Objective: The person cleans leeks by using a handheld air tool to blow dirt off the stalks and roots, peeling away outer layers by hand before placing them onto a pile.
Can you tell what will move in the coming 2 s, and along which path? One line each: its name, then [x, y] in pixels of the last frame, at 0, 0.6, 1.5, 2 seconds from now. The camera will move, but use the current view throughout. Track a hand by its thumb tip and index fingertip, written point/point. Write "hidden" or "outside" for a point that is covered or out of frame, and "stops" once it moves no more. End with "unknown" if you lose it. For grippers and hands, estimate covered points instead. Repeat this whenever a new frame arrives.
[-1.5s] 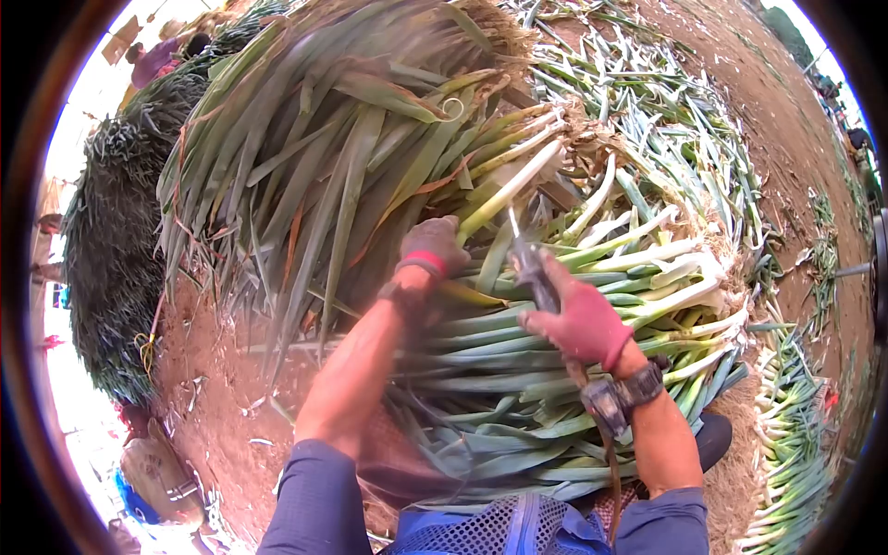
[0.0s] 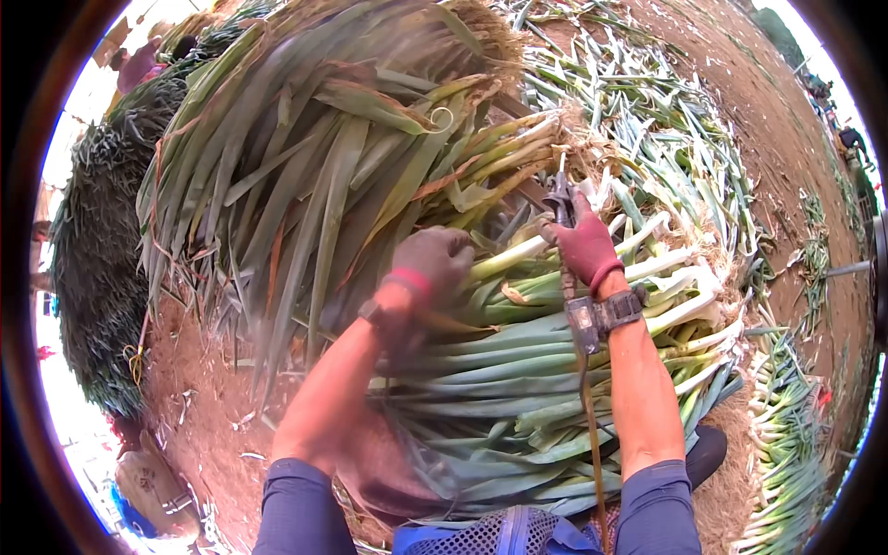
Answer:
handheld air blow gun with hose: [562, 211] [476, 272] [510, 275] [530, 236]
leek with yellowish outer layer: hidden [477, 212] [459, 219] [461, 220]
left hand: [471, 251]/[465, 242] [409, 200]/[406, 184] [443, 231]/[438, 212] [453, 238]/[441, 212]
right hand: [542, 221]/[577, 187] [472, 315]/[490, 246] [502, 312]/[522, 253] [515, 263]/[546, 218]

